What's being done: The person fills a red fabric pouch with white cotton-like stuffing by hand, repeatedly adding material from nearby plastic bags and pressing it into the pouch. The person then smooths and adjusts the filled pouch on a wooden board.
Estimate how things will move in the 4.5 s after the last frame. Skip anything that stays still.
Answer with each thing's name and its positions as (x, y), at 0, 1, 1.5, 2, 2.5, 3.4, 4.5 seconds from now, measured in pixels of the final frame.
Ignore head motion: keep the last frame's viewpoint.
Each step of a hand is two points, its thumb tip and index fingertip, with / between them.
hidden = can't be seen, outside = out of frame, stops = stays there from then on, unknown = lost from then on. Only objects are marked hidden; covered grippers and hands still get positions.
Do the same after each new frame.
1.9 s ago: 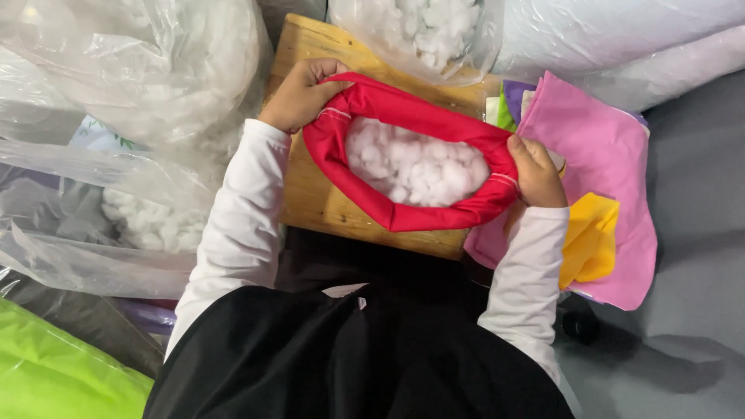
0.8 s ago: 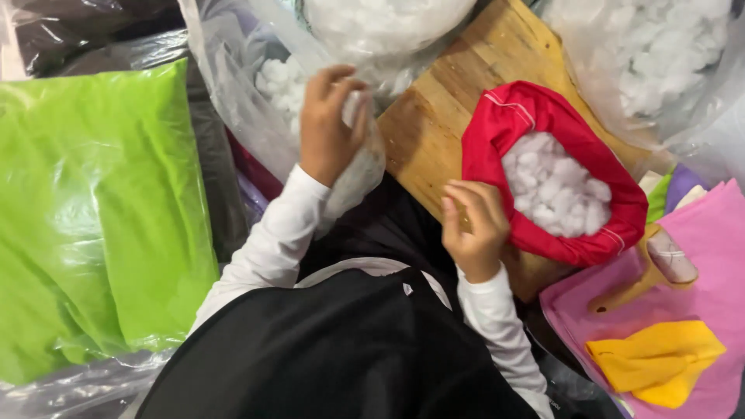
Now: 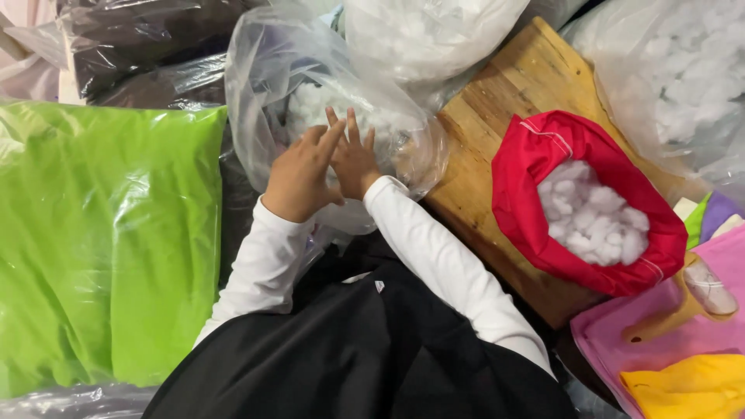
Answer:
handful of white stuffing: hidden hidden (427, 156) (666, 232) (629, 228) (577, 212) (575, 209)
left hand: (338, 206)/(341, 125) (327, 124)/(357, 74) (426, 194)/(439, 118) (669, 245)/(679, 216) (624, 270)/(666, 214) (564, 226)/(590, 205) (508, 191)/(570, 173)
right hand: (345, 185)/(316, 141) (359, 159)/(347, 153) (404, 184)/(434, 143) (605, 244)/(654, 233) (590, 255)/(654, 238) (605, 238)/(619, 232) (534, 232)/(595, 190)

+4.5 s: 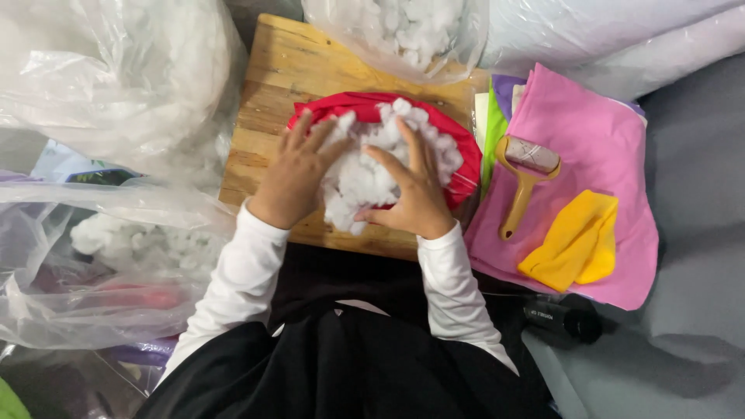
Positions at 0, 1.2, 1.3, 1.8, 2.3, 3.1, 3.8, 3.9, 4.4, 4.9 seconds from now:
red fabric pouch: (387, 151) (387, 151) (387, 151) (387, 151) (387, 151) (387, 155) (394, 160) (396, 161) (394, 163) (395, 168)
handful of white stuffing: (372, 169) (378, 159) (385, 156) (395, 153) (395, 153) hidden hidden hidden hidden hidden
small white stuffing tuft: hidden hidden hidden hidden hidden (290, 206) (312, 221) (315, 223) hidden hidden
left hand: (316, 187)/(349, 140) (375, 212)/(370, 151) (395, 211)/(383, 132) (365, 169)/(367, 112) (368, 181)/(385, 133) (297, 120)/(308, 122) (299, 216)/(299, 209) (323, 228)/(324, 220) (364, 155)/(354, 150) (299, 131)/(323, 142)
right hand: (352, 211)/(368, 146) (390, 173)/(381, 136) (394, 175)/(389, 146) (426, 158)/(430, 145) (394, 169)/(422, 126) (500, 165)/(478, 156) (482, 171)/(495, 155) (484, 172)/(496, 156) (480, 177)/(491, 162) (490, 172)/(487, 159)

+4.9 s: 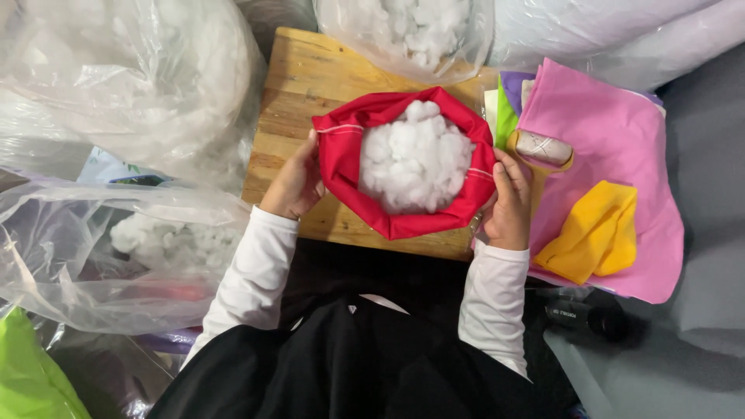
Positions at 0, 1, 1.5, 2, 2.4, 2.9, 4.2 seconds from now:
red fabric pouch: (406, 161) (439, 188) (456, 92) (406, 169) (431, 116) (381, 137) (407, 145)
left hand: (314, 127)/(337, 138) (252, 115)/(292, 100) (282, 109)/(265, 41) (202, 80)/(236, 37) (183, 130)/(220, 149) (392, 209)/(397, 210) (399, 224)/(402, 192)
right hand: (500, 161)/(498, 149) (631, 207)/(624, 181) (659, 142)/(652, 124) (629, 125)/(592, 125) (612, 165)/(656, 141) (468, 228)/(456, 234) (360, 133)/(372, 95)

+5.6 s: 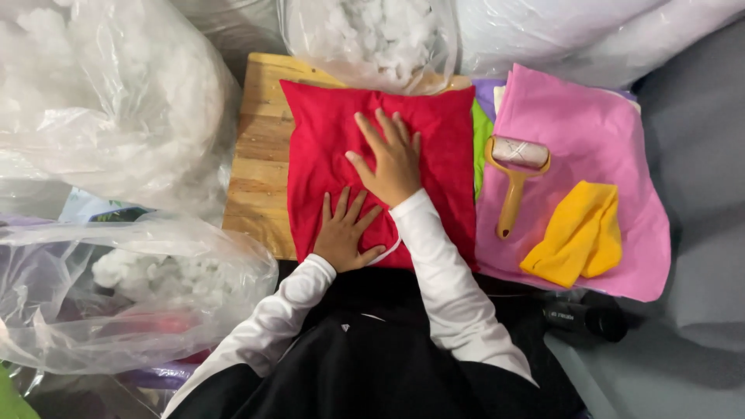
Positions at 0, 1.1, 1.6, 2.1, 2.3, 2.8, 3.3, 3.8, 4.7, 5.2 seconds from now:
red fabric pouch: (382, 175) (378, 165) (381, 169) (380, 193) (358, 215) (326, 172) (382, 217) (375, 200) (354, 172) (357, 170)
left hand: (384, 247)/(379, 204) (369, 224)/(372, 206) (351, 217)/(349, 201) (356, 259)/(316, 204) (372, 345)/(301, 252) (393, 264)/(352, 246) (301, 195)/(310, 184) (351, 279)/(358, 236) (359, 223)/(368, 214) (364, 219)/(365, 206)
right hand: (350, 154)/(357, 114) (375, 140)/(385, 109) (415, 171)/(427, 141) (357, 265)/(362, 238) (396, 253)/(379, 215) (449, 254)/(413, 208) (515, 226)/(496, 203) (481, 239)/(463, 230) (397, 162)/(401, 135) (339, 156)/(339, 125)

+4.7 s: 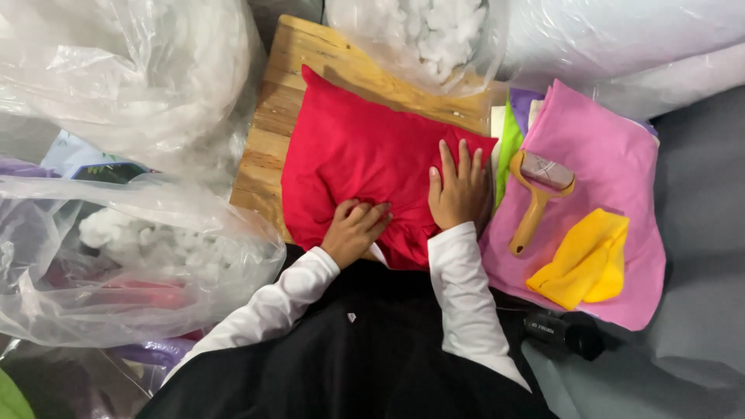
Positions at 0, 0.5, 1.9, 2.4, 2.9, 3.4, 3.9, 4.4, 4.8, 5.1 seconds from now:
red fabric pouch: (387, 172) (388, 171) (391, 176) (391, 194) (389, 180) (384, 179) (381, 168) (385, 173) (378, 174) (388, 190)
left hand: (383, 226)/(393, 218) (383, 220)/(387, 207) (380, 237)/(389, 211) (407, 180)/(413, 137) (391, 147)/(375, 100) (369, 139)/(342, 90) (376, 164)/(365, 116) (354, 231)/(372, 213) (362, 242)/(367, 237) (320, 235)/(322, 220)
right hand: (432, 169)/(441, 143) (375, 154)/(382, 122) (438, 159)/(451, 133) (414, 178)/(423, 148) (427, 154)/(443, 129) (432, 154)/(451, 127) (406, 267)/(408, 257) (431, 261)/(435, 260) (390, 264)/(418, 253) (478, 220)/(491, 226)

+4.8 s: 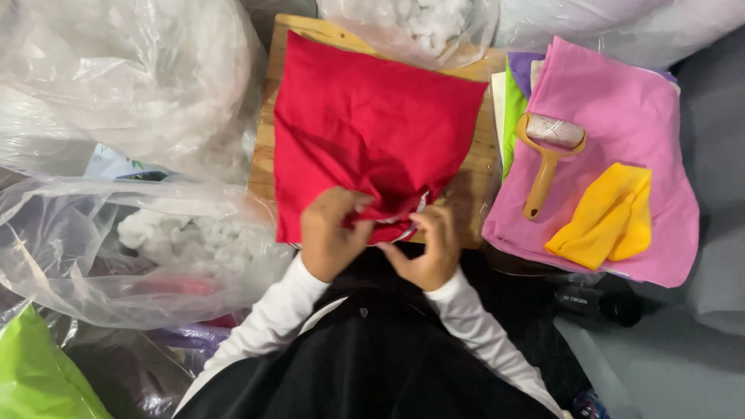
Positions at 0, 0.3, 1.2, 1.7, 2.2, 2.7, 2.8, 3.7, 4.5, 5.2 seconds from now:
red fabric pouch: (372, 140) (388, 159) (384, 164) (417, 129) (414, 117) (406, 137) (408, 120) (430, 150) (411, 167) (412, 159)
left hand: (365, 207)/(368, 200) (327, 210)/(327, 195) (251, 93)/(265, 81) (276, 104)/(302, 84) (308, 99)/(315, 67) (319, 96)/(282, 29) (291, 78)/(259, 23) (328, 120)/(333, 111) (365, 144)/(367, 118) (385, 189)/(403, 160)
right hand: (396, 228)/(421, 214) (482, 179)/(494, 183) (519, 188)/(509, 180) (571, 141)/(558, 126) (528, 145)/(528, 127) (517, 123)/(500, 127) (525, 125)/(506, 128) (588, 131)/(554, 115) (506, 146)/(507, 127) (445, 165)/(436, 155)

